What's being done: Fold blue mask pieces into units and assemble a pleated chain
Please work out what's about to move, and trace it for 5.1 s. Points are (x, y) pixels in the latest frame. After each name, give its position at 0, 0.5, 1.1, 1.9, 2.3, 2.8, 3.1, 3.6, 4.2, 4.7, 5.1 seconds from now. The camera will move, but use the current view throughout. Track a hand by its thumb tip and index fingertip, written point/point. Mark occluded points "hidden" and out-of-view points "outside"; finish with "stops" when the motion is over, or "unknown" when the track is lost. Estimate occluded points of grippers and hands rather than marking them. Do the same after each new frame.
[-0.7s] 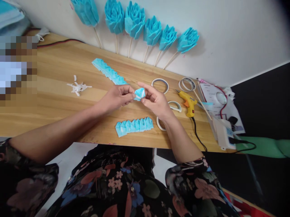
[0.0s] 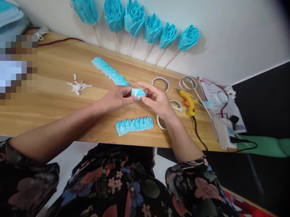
folded blue mask unit: (138, 93) (138, 95) (136, 91) (139, 85) (139, 87) (139, 88) (139, 88) (142, 84) (142, 82) (141, 85) (140, 85)
white tape backing strip: hidden hidden hidden hidden hidden hidden hidden (136, 88) (72, 86) hidden hidden
left hand: (142, 98)/(135, 100) (141, 100)/(136, 102) (136, 97)/(133, 99) (137, 94)/(136, 96) (137, 95)/(136, 97) (135, 95)/(135, 98) (134, 95)/(135, 98) (133, 89)/(132, 93) (66, 86)/(71, 87) (78, 87)/(77, 89) (75, 70)/(76, 82)
right hand: (138, 98)/(135, 84) (138, 100)/(134, 87) (142, 93)/(139, 95) (144, 92)/(145, 97) (142, 95)/(142, 100) (143, 96)/(142, 101) (143, 96)/(142, 101) (146, 90)/(147, 95) (147, 88)/(148, 92) (145, 90)/(145, 94) (145, 90)/(146, 94)

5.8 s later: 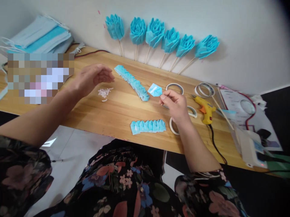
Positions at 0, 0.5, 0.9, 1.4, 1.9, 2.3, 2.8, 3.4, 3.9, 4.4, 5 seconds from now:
white tape backing strip: hidden hidden hidden hidden (153, 96) (154, 95) (153, 94) (151, 94) (111, 90) hidden hidden
left hand: (109, 68)/(112, 74) (127, 72)/(129, 80) (149, 93)/(147, 94) (152, 92)/(147, 97) (154, 95)/(150, 98) (152, 94)/(148, 96) (151, 100)/(151, 100) (147, 95)/(147, 97) (109, 86)/(111, 89) (102, 89)/(103, 90) (114, 84)/(119, 86)

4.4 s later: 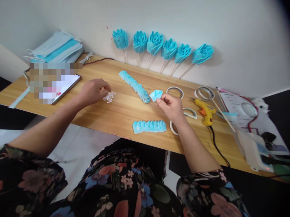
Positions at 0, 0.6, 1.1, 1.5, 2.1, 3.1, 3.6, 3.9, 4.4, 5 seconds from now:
folded blue mask unit: (156, 95) (157, 94) (156, 94) (155, 97) (161, 99) (150, 106) (149, 104) stops
left hand: (108, 91)/(108, 92) (119, 87)/(123, 89) (150, 100)/(150, 101) (151, 101)/(148, 103) (140, 99)/(146, 102) unknown
right hand: (157, 100)/(161, 105) (157, 99)/(160, 105) (157, 99)/(159, 106) (161, 96)/(157, 100) (165, 96)/(165, 98) (154, 103)/(153, 104) (153, 102)/(152, 102) (153, 102)/(151, 102) (154, 102)/(151, 102) (157, 98)/(151, 98)

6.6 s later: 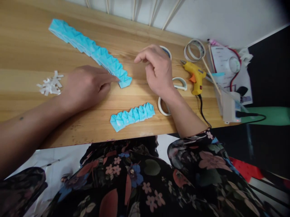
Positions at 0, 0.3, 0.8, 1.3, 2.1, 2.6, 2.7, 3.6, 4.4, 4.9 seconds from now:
right hand: (150, 67)/(133, 65) (164, 77)/(149, 90) (156, 102)/(145, 106) (149, 104)/(138, 108) (133, 109)/(124, 114) (125, 111)/(116, 116) (122, 113)/(113, 118) (142, 78)/(128, 78) (135, 73)/(123, 75) (130, 67)/(118, 68)

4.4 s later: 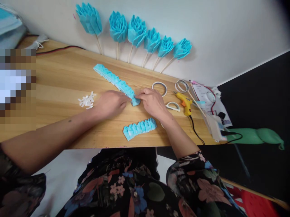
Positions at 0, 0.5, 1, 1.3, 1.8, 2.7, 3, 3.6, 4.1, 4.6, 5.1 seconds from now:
long blue pleated chain: (118, 83) (118, 83) (118, 83) (118, 83) (118, 83) (118, 83) (118, 83) (118, 84) (124, 88) (124, 88) (123, 86)
left hand: (124, 100)/(131, 102) (122, 99)/(127, 101) (119, 95)/(125, 97) (117, 94)/(121, 95) (117, 95)/(122, 95) (117, 95)/(121, 97) (117, 96)/(120, 97) (117, 96)/(121, 99) (103, 81)/(108, 80) (104, 82)/(109, 81) (105, 77)/(105, 72)
right hand: (143, 97)/(134, 98) (141, 93)/(131, 92) (137, 89)/(128, 90) (136, 87)/(128, 87) (131, 82)/(122, 82) (124, 76)/(115, 77) (120, 75)/(112, 77) (119, 74)/(111, 76) (122, 71)/(112, 71) (113, 68)/(106, 69) (145, 77)/(134, 72)

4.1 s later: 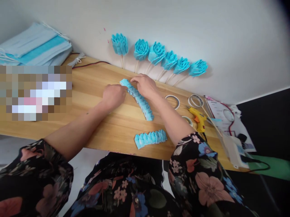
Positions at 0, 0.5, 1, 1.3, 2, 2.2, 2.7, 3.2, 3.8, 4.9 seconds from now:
folded blue mask unit: (150, 118) (150, 118) (150, 118) (158, 120) (157, 118) (164, 122) (195, 135) (208, 117) (207, 111) (199, 117)
long blue pleated chain: (139, 98) (139, 98) (138, 96) (140, 102) (135, 100) (137, 100) (151, 105) (171, 84) (171, 86) (167, 86)
left hand: (122, 91)/(125, 90) (122, 91)/(125, 91) (124, 88)/(124, 83) (129, 89)/(125, 90) (117, 85)/(116, 86) (121, 81)/(119, 83) (161, 82)/(158, 81) (194, 57)/(175, 63) (198, 64)/(186, 68) (188, 55)/(175, 67)
right hand: (139, 83)/(129, 82) (131, 80)/(124, 80) (160, 90)/(149, 85) (162, 102)/(153, 97) (159, 106)/(151, 102) (161, 103)/(153, 97) (171, 81)/(159, 85) (195, 50)/(185, 58) (206, 49)/(192, 68) (219, 46)/(184, 69)

